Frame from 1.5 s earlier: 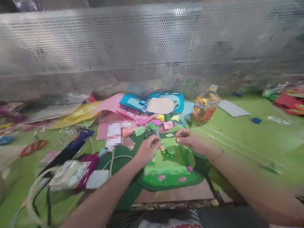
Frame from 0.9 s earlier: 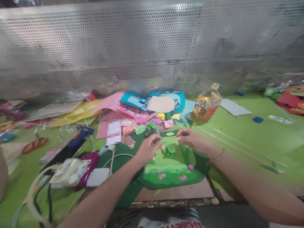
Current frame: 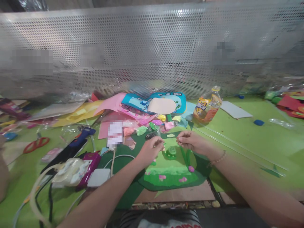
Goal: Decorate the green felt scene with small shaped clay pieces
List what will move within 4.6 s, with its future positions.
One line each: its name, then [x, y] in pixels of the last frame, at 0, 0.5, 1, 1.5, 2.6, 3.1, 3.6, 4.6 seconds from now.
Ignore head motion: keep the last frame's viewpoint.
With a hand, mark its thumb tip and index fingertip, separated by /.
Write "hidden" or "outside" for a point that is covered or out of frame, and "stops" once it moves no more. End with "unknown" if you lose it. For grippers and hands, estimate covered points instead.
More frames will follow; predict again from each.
beige oval felt sheet: [161, 106] [161, 106] [161, 106] [161, 106] [139, 97] [137, 97] stops
tiny clay piece: [178, 139] [179, 140] [178, 139] [176, 136] [175, 136] [175, 136] [176, 136] [173, 148]
left hand: [163, 144]/[164, 144] [163, 143]/[164, 144] [163, 144]/[164, 145] [161, 140]/[164, 134] [143, 107]/[139, 104] [146, 113]/[143, 110] [162, 136]/[162, 135] [179, 152]/[176, 152]
right hand: [178, 140]/[179, 139] [179, 141]/[181, 140] [179, 141]/[179, 139] [178, 138]/[177, 136] [177, 140]/[176, 137] [178, 139]/[175, 135] [178, 140]/[176, 136] [173, 148]/[176, 149]

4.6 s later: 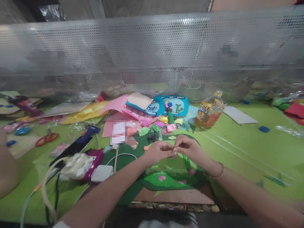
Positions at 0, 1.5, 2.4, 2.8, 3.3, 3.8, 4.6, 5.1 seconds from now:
tiny clay piece: [174, 149] [173, 152] [177, 138] [177, 139] [176, 138] [175, 139] [180, 143] [180, 143]
left hand: [179, 154]/[177, 153] [177, 158]/[175, 156] [159, 131]/[159, 139] [157, 131]/[159, 138] [160, 132]/[160, 140] stops
right hand: [173, 149]/[177, 150] [174, 153]/[173, 151] [178, 140]/[175, 137] [178, 142]/[176, 138] [179, 141]/[177, 138] [179, 143]/[176, 139] [180, 145]/[181, 143] [179, 145]/[180, 143]

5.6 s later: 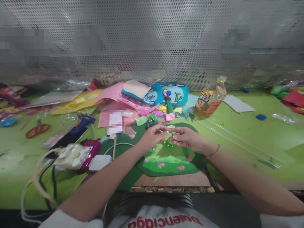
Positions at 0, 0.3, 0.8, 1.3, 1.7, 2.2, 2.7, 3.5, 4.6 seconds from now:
left hand: [169, 133]/[169, 131] [173, 140]/[176, 137] [172, 138]/[172, 139] [166, 129]/[165, 135] [166, 129]/[166, 134] [169, 131]/[168, 136] [169, 134]/[168, 135] [171, 137]/[169, 137] [167, 128]/[168, 134]

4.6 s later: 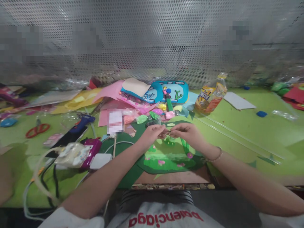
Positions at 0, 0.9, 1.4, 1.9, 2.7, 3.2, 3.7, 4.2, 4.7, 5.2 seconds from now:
small bag of black clay: [151, 122] [151, 122] [151, 122] [151, 122] [151, 122] [151, 122] [151, 122] [151, 122] [152, 122] [145, 107]
tiny clay piece: [170, 132] [172, 133] [175, 127] [174, 131] [175, 129] [174, 130] [179, 127] [181, 121] [183, 121] [183, 120]
left hand: [167, 126]/[168, 132] [164, 123]/[165, 130] [164, 122]/[165, 129] [164, 122]/[165, 129] [163, 122]/[165, 130] [160, 120]/[163, 127] [157, 118]/[161, 126] [142, 115]/[149, 117] [157, 129]/[156, 125] [149, 120]/[150, 106]
right hand: [171, 133]/[170, 132] [173, 134]/[172, 132] [174, 127]/[177, 136] [174, 130]/[175, 133] [175, 130]/[176, 130] [173, 130]/[174, 132] [179, 128]/[179, 126] [182, 122]/[182, 121] stops

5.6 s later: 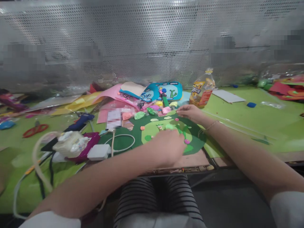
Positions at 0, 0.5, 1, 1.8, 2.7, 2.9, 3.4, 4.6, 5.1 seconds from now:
tiny clay piece: [177, 111] [181, 122] [181, 128] [180, 135] [180, 135] [180, 135] [180, 135] [179, 133] [178, 133]
left hand: [184, 147]/[180, 144] [203, 173]/[197, 149] [199, 177]/[197, 150] [199, 176]/[198, 150] [199, 175]/[198, 151] [199, 176]/[198, 151] [203, 179]/[198, 151] [206, 173]/[193, 154] [206, 175]/[191, 155]
right hand: [176, 113]/[177, 112] [182, 123]/[180, 123] [183, 131]/[184, 131] [182, 138]/[182, 138] [182, 138]/[184, 138] [182, 138]/[183, 138] [182, 138]/[182, 138] [181, 135]/[182, 136] [181, 135]/[182, 136]

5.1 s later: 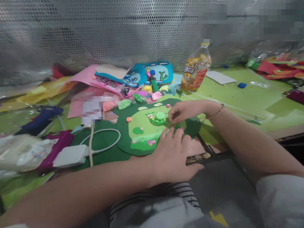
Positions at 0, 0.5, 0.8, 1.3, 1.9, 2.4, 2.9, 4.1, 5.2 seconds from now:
right hand: [174, 124]/[175, 125] [175, 122]/[174, 125] [174, 122]/[173, 125] [175, 122]/[174, 125] [175, 121]/[174, 123] [175, 121]/[174, 123] [172, 116]/[168, 114] [170, 122]/[159, 105] [170, 120]/[159, 104]

